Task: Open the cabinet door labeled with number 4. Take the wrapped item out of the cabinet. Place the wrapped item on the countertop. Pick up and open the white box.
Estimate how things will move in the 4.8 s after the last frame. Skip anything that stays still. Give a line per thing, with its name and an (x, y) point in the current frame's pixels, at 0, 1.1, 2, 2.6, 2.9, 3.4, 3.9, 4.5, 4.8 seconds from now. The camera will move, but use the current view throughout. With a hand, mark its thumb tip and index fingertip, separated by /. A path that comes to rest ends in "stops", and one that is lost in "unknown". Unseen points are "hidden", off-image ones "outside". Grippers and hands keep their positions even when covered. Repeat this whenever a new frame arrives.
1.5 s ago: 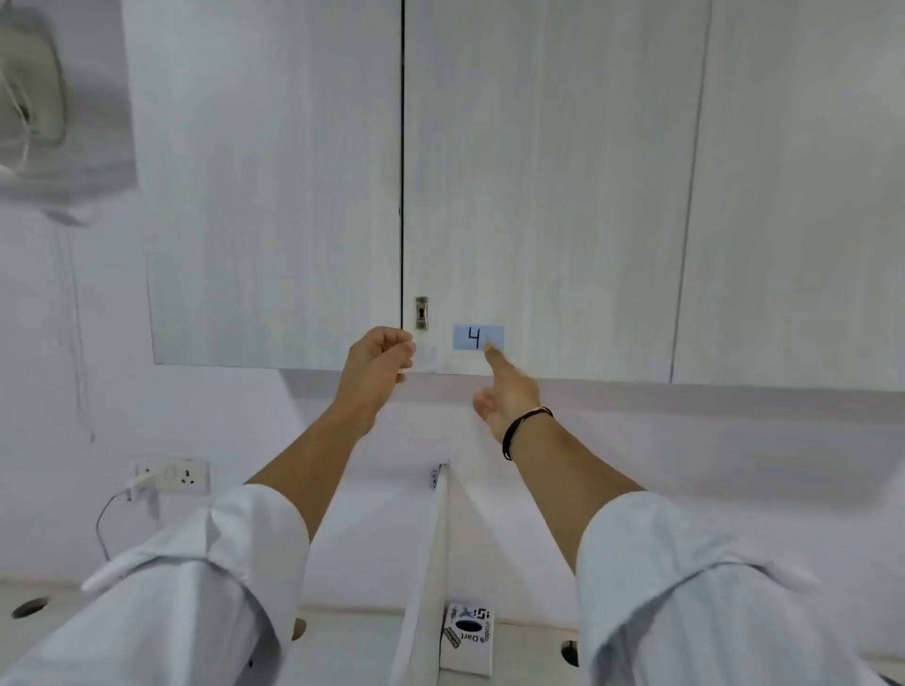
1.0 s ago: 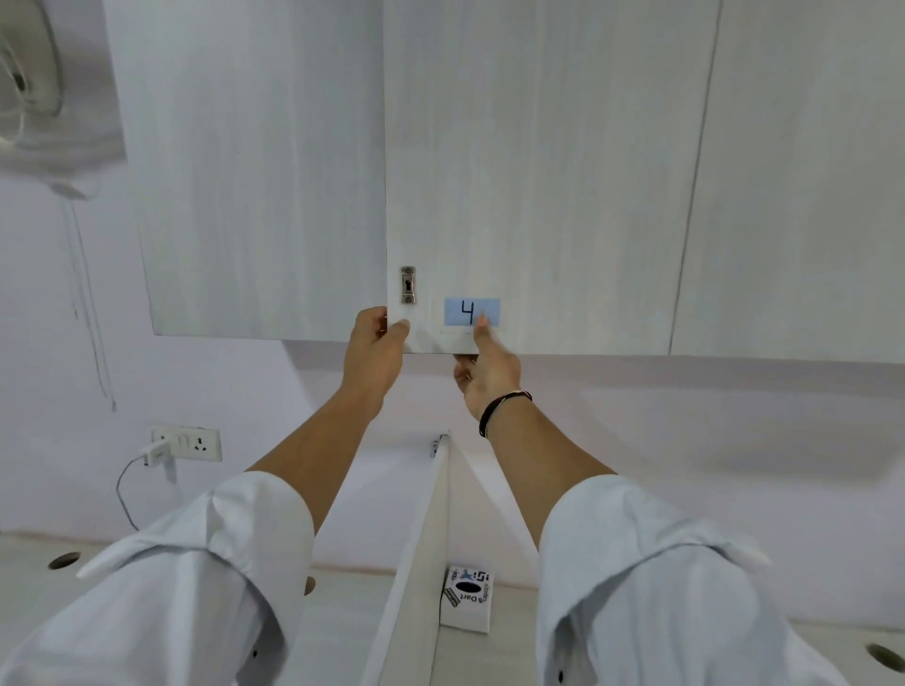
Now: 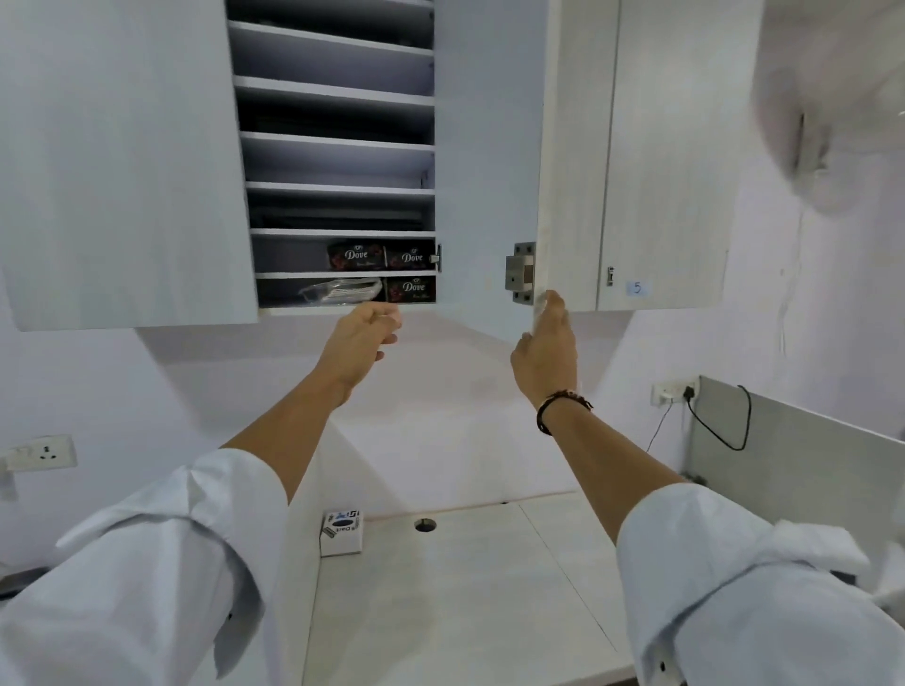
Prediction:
cabinet door labeled 4: (495, 163) (501, 264) (501, 264) hidden hidden hidden hidden hidden hidden
clear and black Dove plastic wrapper: (341, 291) (349, 290) (388, 443) (377, 596) stops
white printed box with oval hole: (341, 532) (341, 532) (341, 532) (341, 532) (339, 524) (357, 532) (413, 564) (437, 586) (441, 624)
grey square box base: hidden hidden hidden hidden hidden hidden (400, 528) (398, 568) (384, 619)
left hand: (394, 317)/(400, 313) (348, 313)/(333, 300) (372, 446)/(348, 446) (351, 579)/(332, 579) (347, 544)/(340, 548) (339, 525)/(344, 537) (408, 567)/(398, 566) (380, 611)/(395, 614) (360, 664)/(350, 669)
right hand: (536, 344)/(545, 299) (350, 305)/(361, 296) (407, 448)/(408, 438) (391, 577)/(400, 567) (347, 531)/(345, 511) (369, 542)/(367, 532) (419, 549)/(421, 577) (439, 587)/(443, 603) (448, 609)/(463, 632)

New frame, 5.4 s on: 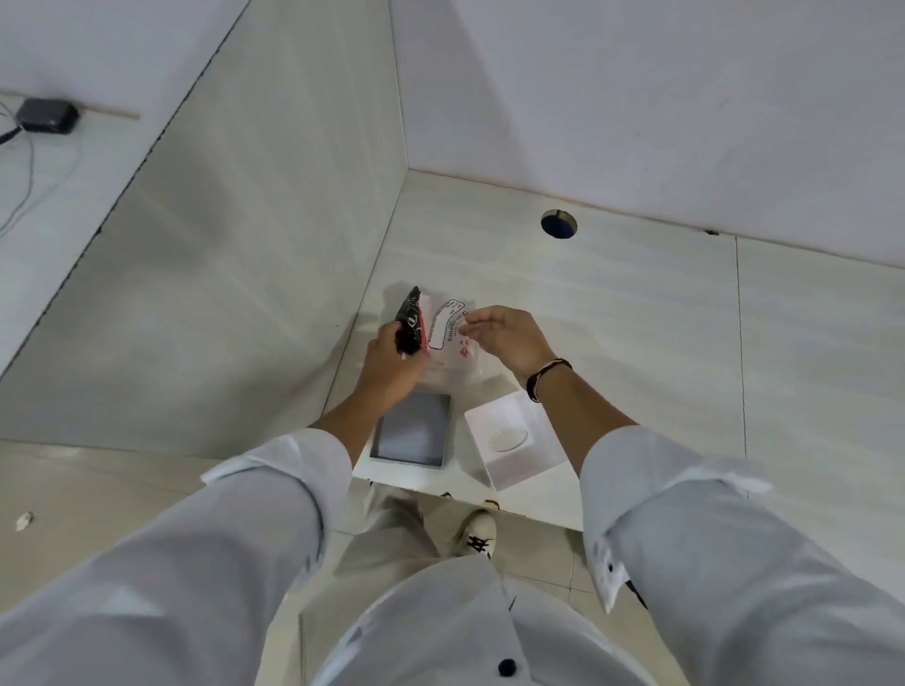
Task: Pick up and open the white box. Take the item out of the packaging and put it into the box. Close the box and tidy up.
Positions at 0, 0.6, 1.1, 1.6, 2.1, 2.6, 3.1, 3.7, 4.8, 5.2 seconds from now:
clear and black Dove plastic wrapper: (436, 328) (445, 329) (471, 355) (443, 350) (426, 317) (472, 349) (481, 345) (481, 343) (446, 323) (410, 307)
white printed box with oval hole: (512, 438) (512, 438) (512, 438) (512, 438) (512, 438) (514, 465) (513, 454) (519, 450) (515, 420) (517, 422)
grey square box base: (413, 429) (413, 429) (413, 429) (413, 429) (413, 429) (413, 429) (413, 429) (413, 429) (413, 429) (464, 416)
stack of white tissues: hidden (454, 344) (484, 367) (507, 360) (522, 417) (514, 442) (511, 439) (518, 444) (514, 414) (514, 420)
left hand: (428, 353)/(405, 329) (425, 347)/(433, 338) (444, 368)/(453, 357) (420, 366)/(429, 348) (411, 348)/(413, 329) (487, 431)/(455, 360) (495, 421)/(461, 362) (471, 424)/(464, 360) (458, 411)/(439, 354) (447, 375)/(419, 327)
right hand: (475, 340)/(469, 328) (496, 343)/(503, 330) (511, 373)/(496, 371) (510, 360)/(507, 356) (538, 416)/(529, 395) (527, 431)/(525, 415) (533, 422)/(536, 413) (533, 405)/(559, 405) (537, 446)/(559, 434) (533, 399)/(555, 376)

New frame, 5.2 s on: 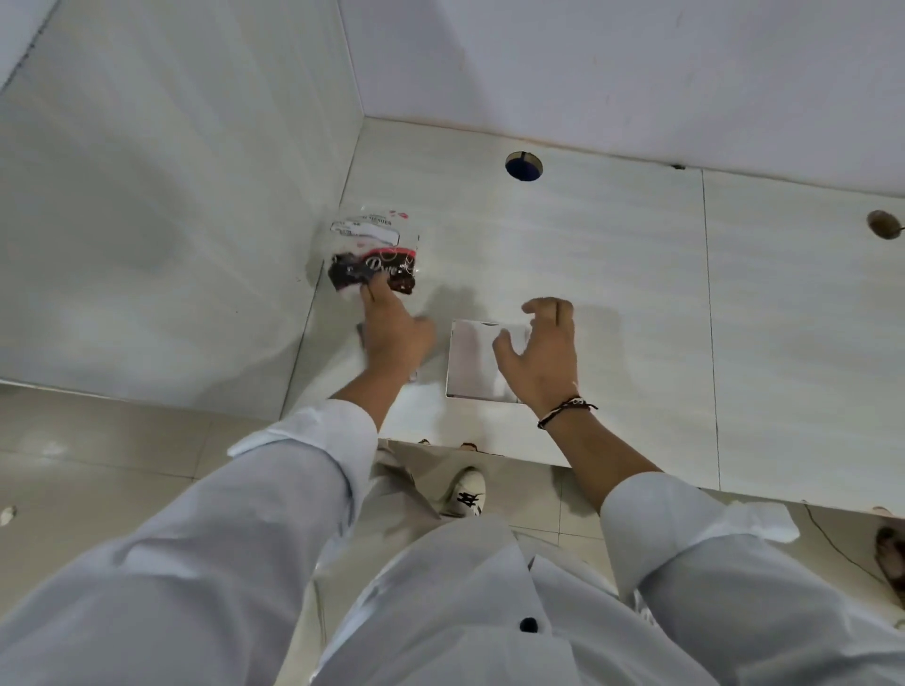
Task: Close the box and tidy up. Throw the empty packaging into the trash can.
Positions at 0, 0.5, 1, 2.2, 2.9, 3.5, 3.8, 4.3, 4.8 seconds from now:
clear and black Dove plastic wrapper: (373, 255) (443, 217) (421, 284) (393, 258) (364, 79) (418, 140) (411, 310) (489, 617) (661, 597)
white printed box with oval hole: (488, 361) (491, 386) (492, 379) (481, 311) (433, 162) (385, 136) stops
grey square box base: (428, 354) (489, 329) (494, 357) hidden hidden hidden hidden hidden hidden
left hand: (415, 320)/(383, 274) (455, 288)/(447, 256) (463, 338)/(431, 310) (453, 313)/(406, 287) (413, 167)/(384, 129) (420, 193)/(392, 161) (411, 309)/(396, 298) (425, 527)/(435, 522) (604, 560)/(612, 561)
right hand: (502, 336)/(524, 312) (514, 298)/(512, 299) (524, 339)/(536, 335) (493, 331)/(510, 326) (424, 154)/(452, 166) (450, 180)/(455, 176) (470, 309)/(472, 306) (559, 602)/(553, 608) (659, 620)/(660, 645)

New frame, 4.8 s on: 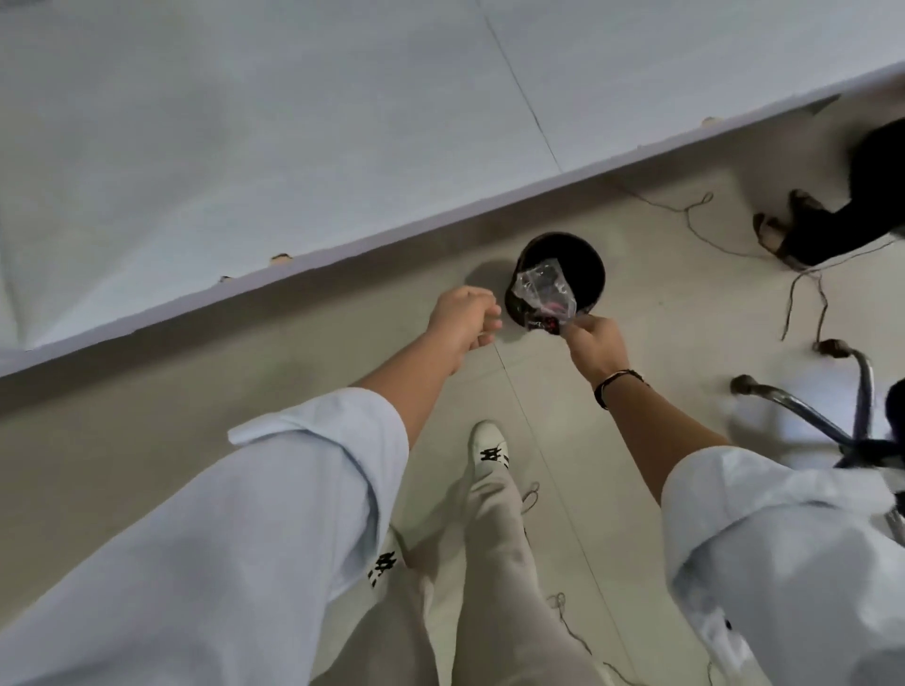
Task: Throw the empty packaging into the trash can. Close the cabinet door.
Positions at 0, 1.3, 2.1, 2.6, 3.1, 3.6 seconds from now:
clear and black Dove plastic wrapper: (544, 294) (579, 320) hidden hidden hidden hidden
left hand: (486, 302)/(493, 298) (359, 238)/(363, 225) unknown
right hand: (563, 329)/(572, 348) (404, 260)/(398, 243) unknown

